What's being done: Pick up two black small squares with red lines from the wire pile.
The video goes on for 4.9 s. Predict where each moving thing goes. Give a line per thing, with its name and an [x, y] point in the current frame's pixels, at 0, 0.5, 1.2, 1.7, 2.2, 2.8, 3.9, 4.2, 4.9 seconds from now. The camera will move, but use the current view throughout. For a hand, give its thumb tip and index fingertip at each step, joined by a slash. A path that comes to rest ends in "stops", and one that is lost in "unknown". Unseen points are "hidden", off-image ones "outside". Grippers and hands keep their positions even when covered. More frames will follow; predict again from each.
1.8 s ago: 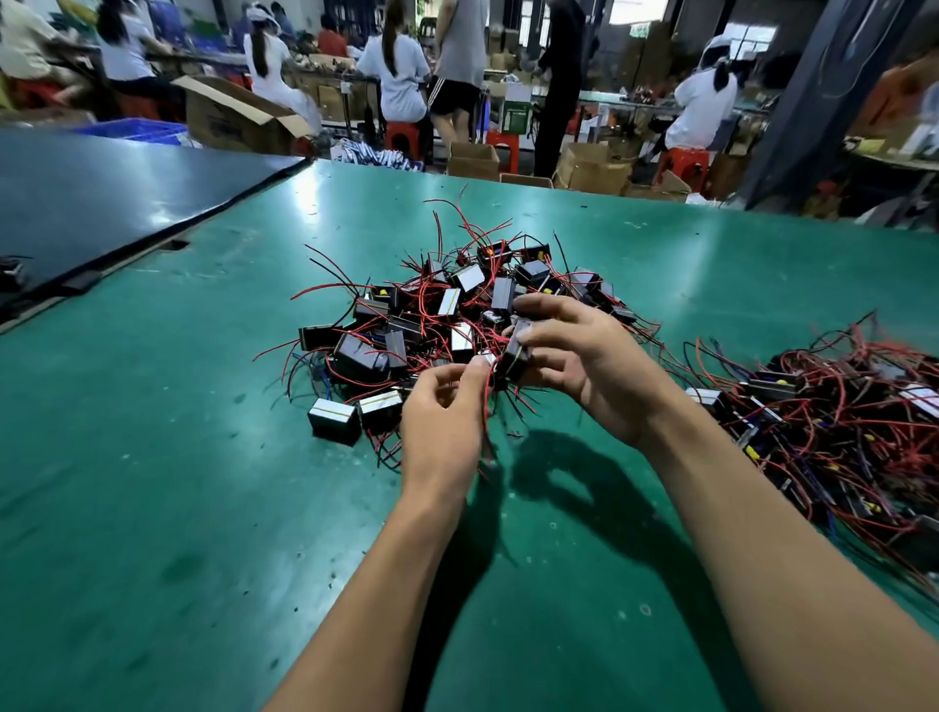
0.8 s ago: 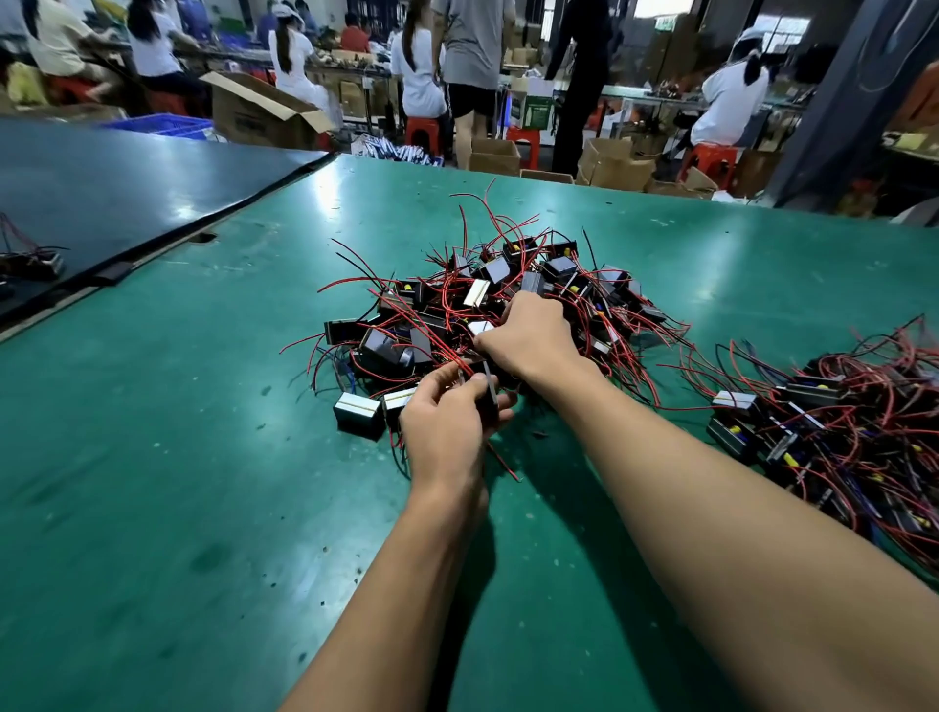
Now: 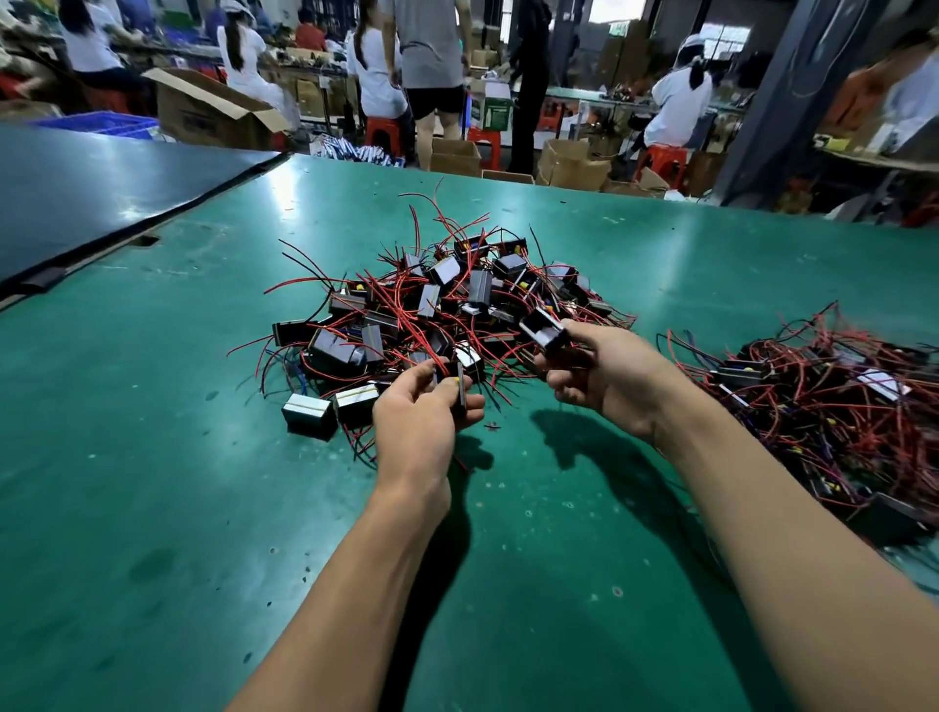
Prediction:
black module with red wires: [453, 393] [430, 404] [466, 400] [474, 401] [500, 416] [534, 483] [530, 467] [557, 482] [548, 486]
black module with red wires: hidden [512, 265] [502, 265] [513, 252] [590, 360] [596, 479] [610, 494] [627, 514] [661, 513]
black rectangular casing: [544, 332] [502, 400] [511, 391] stops
left hand: [446, 382]/[440, 363] [423, 406]/[416, 390] [466, 402]/[463, 374] [475, 404]/[473, 377] [501, 399]/[509, 397] [533, 455]/[540, 446] [492, 410]/[488, 386] [510, 406]/[496, 383] [594, 493]/[576, 491]
right hand: [558, 326]/[540, 342] [513, 370]/[523, 393] [469, 288]/[492, 285] [505, 267]/[532, 242] [572, 373]/[586, 352] [612, 514]/[587, 468] [607, 469]/[602, 462] [611, 481]/[609, 477] [643, 477]/[640, 473]

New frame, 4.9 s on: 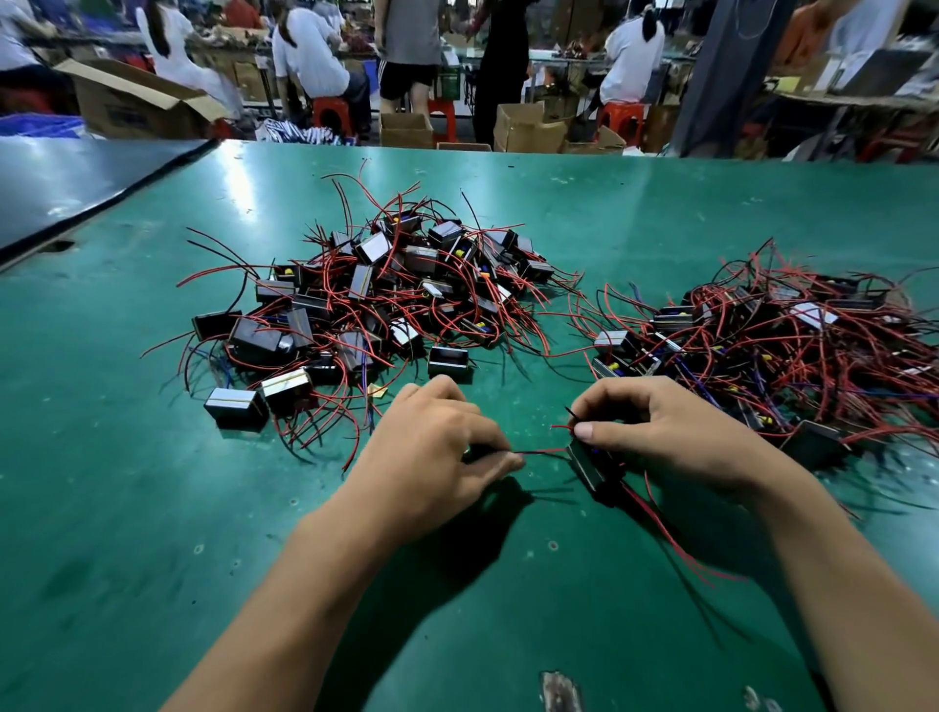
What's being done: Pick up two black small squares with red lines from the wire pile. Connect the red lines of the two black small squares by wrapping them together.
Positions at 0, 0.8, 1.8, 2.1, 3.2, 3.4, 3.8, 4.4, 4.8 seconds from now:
black module with red wires: [478, 452] [500, 458] hidden hidden hidden hidden hidden hidden hidden
black module with red wires: [594, 465] [571, 471] [548, 458] [544, 460] [533, 452] [538, 460] [541, 464] stops
left hand: [523, 454]/[509, 454] [504, 449]/[513, 439] [495, 406]/[512, 386] [500, 409]/[519, 390] [518, 411]/[522, 402] [524, 413]/[525, 407] stops
right hand: [575, 432]/[572, 428] [546, 430]/[541, 419] [530, 417]/[532, 415] [528, 412]/[528, 412] [519, 395]/[528, 413] [525, 393]/[530, 420] [529, 420]/[525, 404] [531, 412]/[539, 431] [536, 414]/[533, 408]

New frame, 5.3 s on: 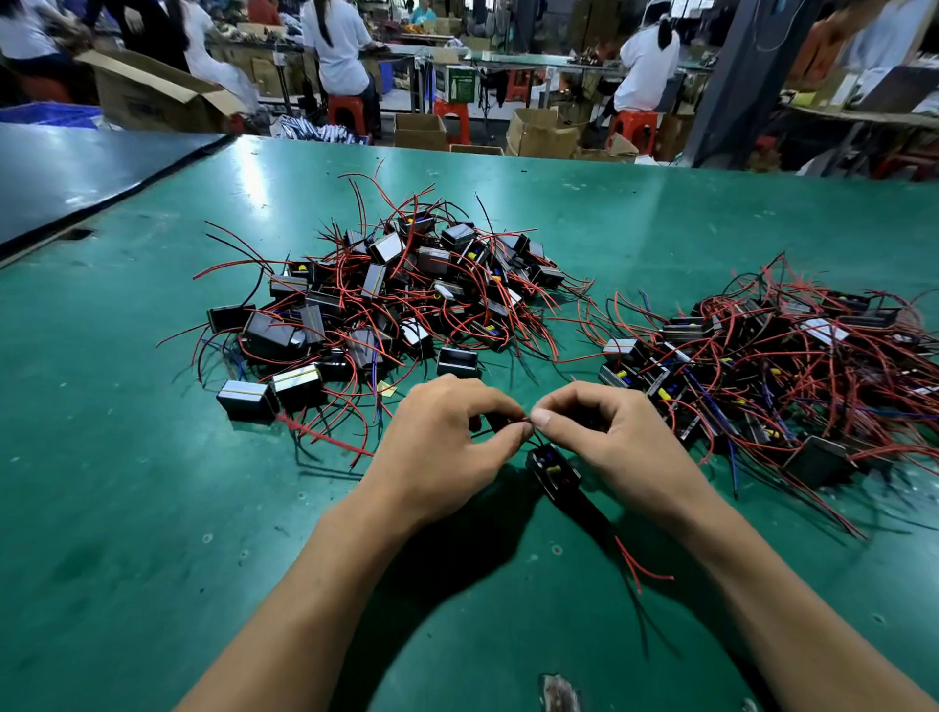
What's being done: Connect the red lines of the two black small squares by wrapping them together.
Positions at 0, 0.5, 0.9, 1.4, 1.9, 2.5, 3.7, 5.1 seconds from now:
black module with red wires: [553, 471] [554, 477] [569, 492] [566, 482] [564, 480] [554, 485] [546, 486] [557, 494]
left hand: [527, 424]/[527, 415] [498, 416]/[502, 406] [494, 418]/[520, 407] [514, 420]/[529, 419] [526, 414]/[530, 417] [533, 412]/[528, 418] [523, 420]/[524, 430] [518, 426]/[523, 431]
right hand: [533, 413]/[532, 425] [523, 423]/[517, 423] [530, 426]/[520, 423] [541, 414]/[539, 411] [543, 407]/[541, 404] [532, 410]/[530, 407] [535, 416]/[534, 418] [527, 419]/[529, 419]

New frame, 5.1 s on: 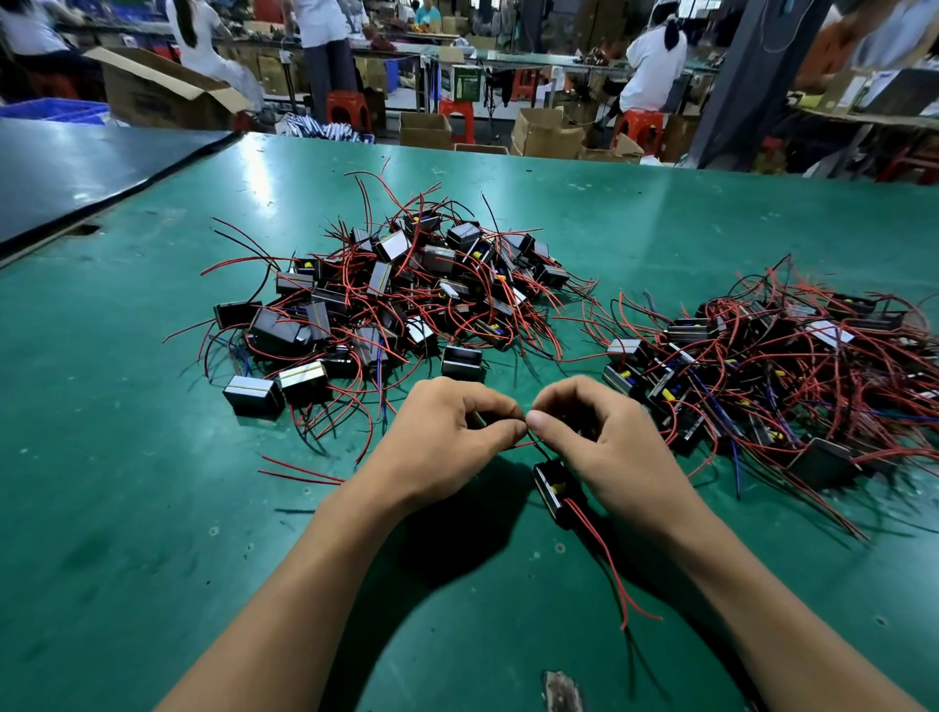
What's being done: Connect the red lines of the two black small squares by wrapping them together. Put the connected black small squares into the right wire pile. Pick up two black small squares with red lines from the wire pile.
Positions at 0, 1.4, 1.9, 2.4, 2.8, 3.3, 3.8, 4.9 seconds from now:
black module with red wires: hidden [523, 436] [543, 445] hidden hidden hidden hidden hidden
black module with red wires: [559, 492] [597, 444] [569, 447] [598, 432] [607, 410] hidden hidden hidden
black rectangular casing: [464, 363] [464, 363] [464, 363] [464, 363] [464, 363] [462, 364] [488, 381] [496, 369]
small wired component: hidden hidden hidden hidden hidden [451, 289] [474, 249] [563, 366]
left hand: [521, 424]/[526, 428] [515, 424]/[524, 419] [484, 429]/[521, 408] [468, 407]/[487, 399] [464, 391]/[458, 351] [466, 391]/[459, 366] [484, 401]/[484, 385] [522, 400]/[491, 346]
right hand: [530, 417]/[532, 417] [616, 363]/[613, 375] [519, 450]/[520, 427] [566, 423]/[566, 409] [556, 396]/[557, 389] [434, 296]/[452, 284] [465, 242]/[471, 239] [572, 355]/[560, 360]

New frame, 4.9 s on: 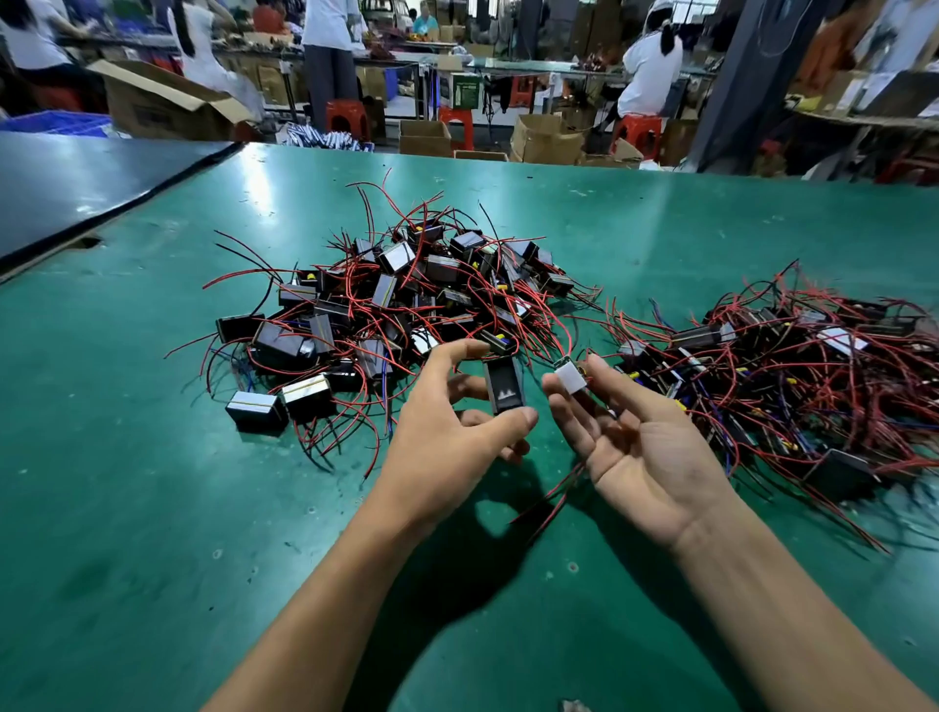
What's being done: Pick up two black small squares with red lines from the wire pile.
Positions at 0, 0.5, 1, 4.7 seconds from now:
black rectangular casing: [505, 385] [529, 415] [524, 440] [508, 426]
small wired component: [572, 380] [578, 366] [550, 362] [511, 424]
left hand: [531, 416]/[498, 361] [555, 441]/[526, 396] [554, 461]/[521, 424] [507, 429]/[502, 409]
right hand: [582, 370]/[569, 375] [591, 366]/[573, 369] [562, 361]/[549, 368] [521, 420]/[513, 403]

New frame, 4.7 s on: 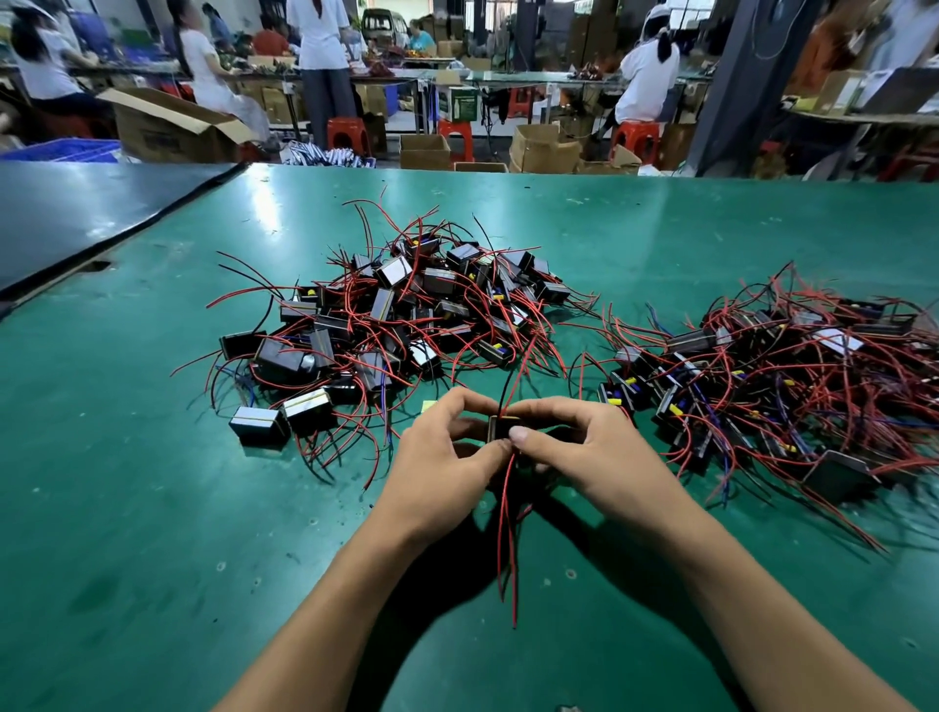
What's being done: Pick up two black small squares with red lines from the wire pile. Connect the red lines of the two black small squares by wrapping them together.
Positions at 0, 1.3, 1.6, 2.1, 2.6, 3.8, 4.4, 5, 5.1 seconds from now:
black rectangular casing: [503, 435] [456, 426] [451, 423] [463, 435] [471, 439] [467, 439] [459, 441] stops
black module with red wires: [496, 351] [494, 365] [509, 357] [583, 378] [517, 439] [488, 441] [488, 435] [491, 455] [502, 460]
left hand: [503, 437]/[498, 418] [460, 410]/[471, 407] [456, 411]/[470, 392] [467, 432]/[481, 407] [476, 438]/[481, 406] [478, 417]/[477, 432] [475, 434]/[493, 428] [476, 431]/[479, 446] [480, 431]/[486, 436]
right hand: [517, 428]/[508, 412] [495, 366]/[514, 357] [507, 367]/[529, 340] [583, 385]/[600, 343] [515, 453]/[532, 432] [514, 453]/[503, 403] [538, 453]/[494, 415] [531, 444]/[503, 428] [528, 444]/[504, 433]

